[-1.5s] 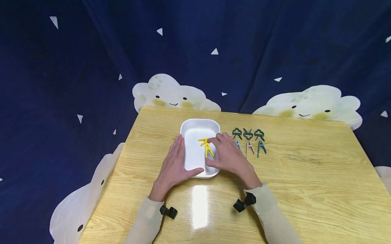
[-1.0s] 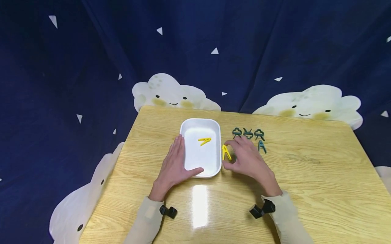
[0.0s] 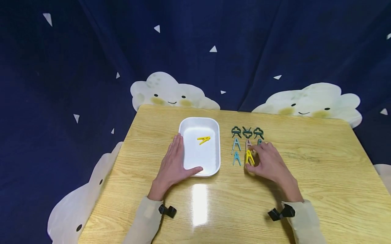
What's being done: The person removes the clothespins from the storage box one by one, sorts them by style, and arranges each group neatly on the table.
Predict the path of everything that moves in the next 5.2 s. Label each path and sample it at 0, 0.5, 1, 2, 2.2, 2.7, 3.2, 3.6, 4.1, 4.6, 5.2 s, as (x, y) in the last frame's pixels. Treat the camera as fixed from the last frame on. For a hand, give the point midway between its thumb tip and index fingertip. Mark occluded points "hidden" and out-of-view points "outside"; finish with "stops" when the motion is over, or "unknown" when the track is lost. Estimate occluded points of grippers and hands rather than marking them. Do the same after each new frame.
yellow clothespin: (204, 140) (204, 140) (204, 140) (204, 140) (204, 140) (204, 140) (204, 140) (204, 140) (198, 141) (196, 152) (196, 150)
right hand: (249, 157) (251, 160) (252, 160) (250, 159) (247, 157) (229, 152) (212, 147) (205, 141) (205, 142) (198, 148) (199, 153)

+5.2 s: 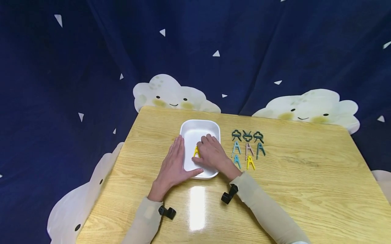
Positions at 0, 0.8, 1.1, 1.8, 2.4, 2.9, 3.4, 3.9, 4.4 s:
yellow clothespin: (197, 152) (196, 153) (196, 153) (196, 151) (199, 152) (207, 151) (219, 150) (236, 151) (251, 155)
right hand: (199, 155) (199, 156) (199, 157) (197, 153) (201, 152) (209, 153) (220, 151) (235, 152) (251, 155)

